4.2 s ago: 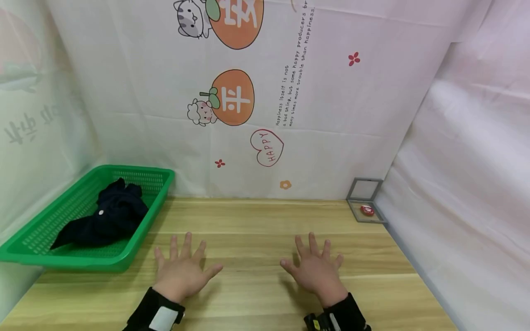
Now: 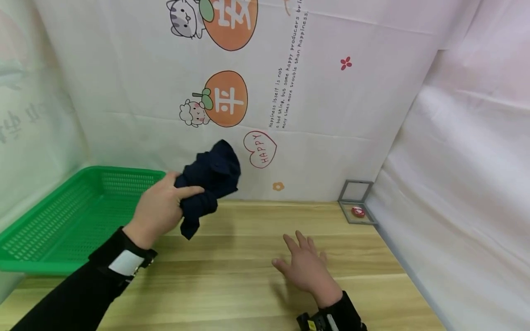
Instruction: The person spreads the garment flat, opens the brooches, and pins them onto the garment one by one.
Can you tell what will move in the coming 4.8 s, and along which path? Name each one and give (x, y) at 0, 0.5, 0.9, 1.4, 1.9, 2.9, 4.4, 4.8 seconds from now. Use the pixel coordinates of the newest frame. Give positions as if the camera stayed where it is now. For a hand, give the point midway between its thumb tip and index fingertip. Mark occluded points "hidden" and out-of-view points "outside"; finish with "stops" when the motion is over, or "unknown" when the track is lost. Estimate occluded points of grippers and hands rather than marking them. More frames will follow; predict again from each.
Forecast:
navy button-up shirt: (209, 181) (240, 231) (242, 248) (241, 252) (242, 254) (242, 254) (236, 246) (234, 247)
left hand: (195, 194) (229, 243) (238, 258) (241, 260) (241, 260) (238, 259) (217, 235) (218, 233)
right hand: (284, 248) (283, 247) (270, 243) (253, 245) (254, 250) (258, 247) (267, 236) (258, 253)

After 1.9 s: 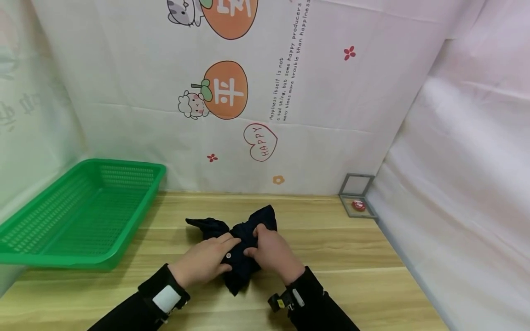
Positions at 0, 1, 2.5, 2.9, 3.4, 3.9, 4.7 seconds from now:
navy button-up shirt: (242, 248) (242, 249) (237, 240) (234, 242) (232, 241) (230, 238) (231, 232)
left hand: (242, 254) (238, 253) (217, 230) (218, 227) (216, 224) (211, 221) (199, 212)
right hand: (254, 244) (258, 242) (267, 230) (258, 248) (258, 250) (263, 242) (271, 214)

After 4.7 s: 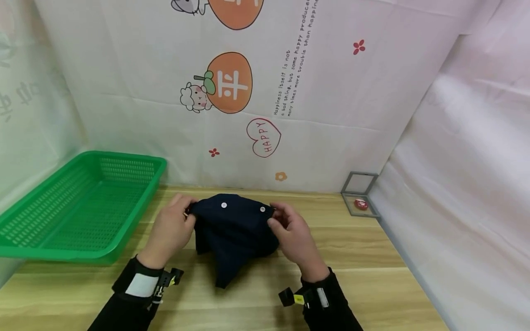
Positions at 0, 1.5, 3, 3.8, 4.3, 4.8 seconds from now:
navy button-up shirt: (234, 230) (224, 232) (249, 243) (296, 238) stops
left hand: (201, 209) (180, 199) (196, 207) (240, 223) (236, 221) (240, 226)
right hand: (274, 212) (275, 236) (321, 206) (244, 230) (252, 232) (249, 236)

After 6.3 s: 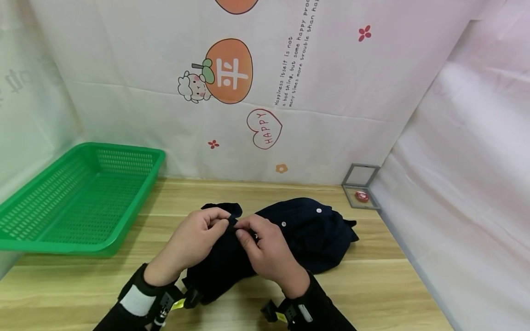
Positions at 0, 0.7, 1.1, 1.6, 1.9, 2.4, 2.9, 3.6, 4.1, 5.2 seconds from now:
navy button-up shirt: (296, 234) (294, 235) (239, 241) (249, 242) (251, 240) (253, 240) (255, 246) (252, 257) (252, 256) (247, 245)
left hand: (238, 223) (222, 206) (178, 180) (242, 249) (236, 259) (232, 263) (195, 247) (195, 261) (197, 263) (203, 262)
right hand: (241, 231) (242, 229) (251, 222) (264, 220) (306, 214) (346, 236) (397, 226) unknown

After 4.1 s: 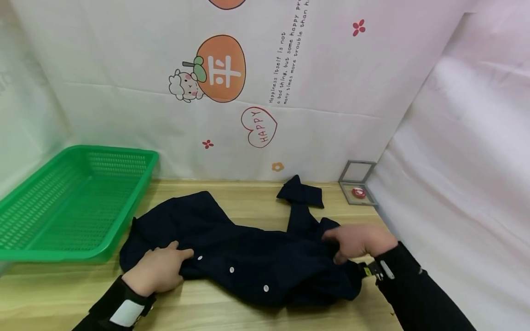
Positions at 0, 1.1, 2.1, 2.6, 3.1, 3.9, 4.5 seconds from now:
navy button-up shirt: (248, 257) (244, 247) (252, 244) (254, 260) (241, 237) (237, 223) (237, 233)
left hand: (193, 266) (199, 265) (219, 248) (279, 226) (235, 194) (202, 167) (209, 164)
right hand: (331, 246) (325, 221) (322, 189) (281, 231) (317, 229) (365, 249) (324, 269)

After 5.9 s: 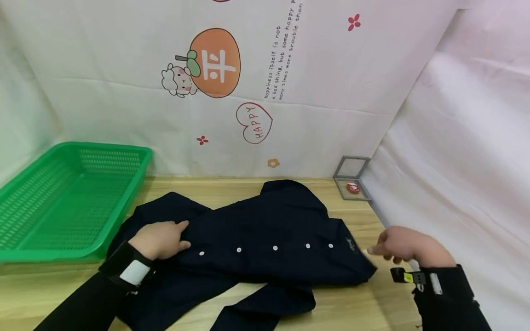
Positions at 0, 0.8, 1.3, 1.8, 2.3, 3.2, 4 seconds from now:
navy button-up shirt: (244, 244) (246, 241) (246, 237) (244, 237) (250, 231) (250, 233) (252, 226)
left hand: (195, 234) (192, 202) (187, 186) (187, 284) (162, 251) (197, 269) (192, 260)
right hand: (374, 247) (335, 223) (355, 212) (325, 270) (332, 262) (339, 268) (341, 208)

